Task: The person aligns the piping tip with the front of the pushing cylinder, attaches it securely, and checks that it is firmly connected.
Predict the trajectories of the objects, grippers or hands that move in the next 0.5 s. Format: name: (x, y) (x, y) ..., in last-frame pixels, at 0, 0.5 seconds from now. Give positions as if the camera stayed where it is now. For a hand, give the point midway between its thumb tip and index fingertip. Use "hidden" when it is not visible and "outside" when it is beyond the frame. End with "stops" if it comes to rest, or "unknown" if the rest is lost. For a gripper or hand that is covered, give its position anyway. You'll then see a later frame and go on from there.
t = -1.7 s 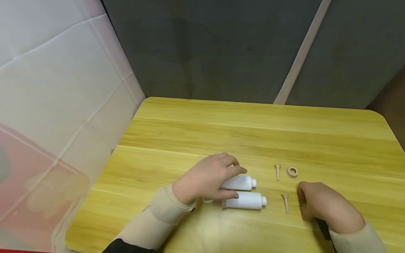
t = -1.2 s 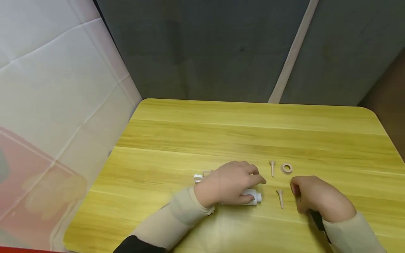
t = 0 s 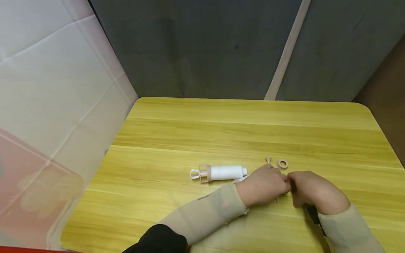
white piping syringe cylinder: (223, 173) (223, 164)

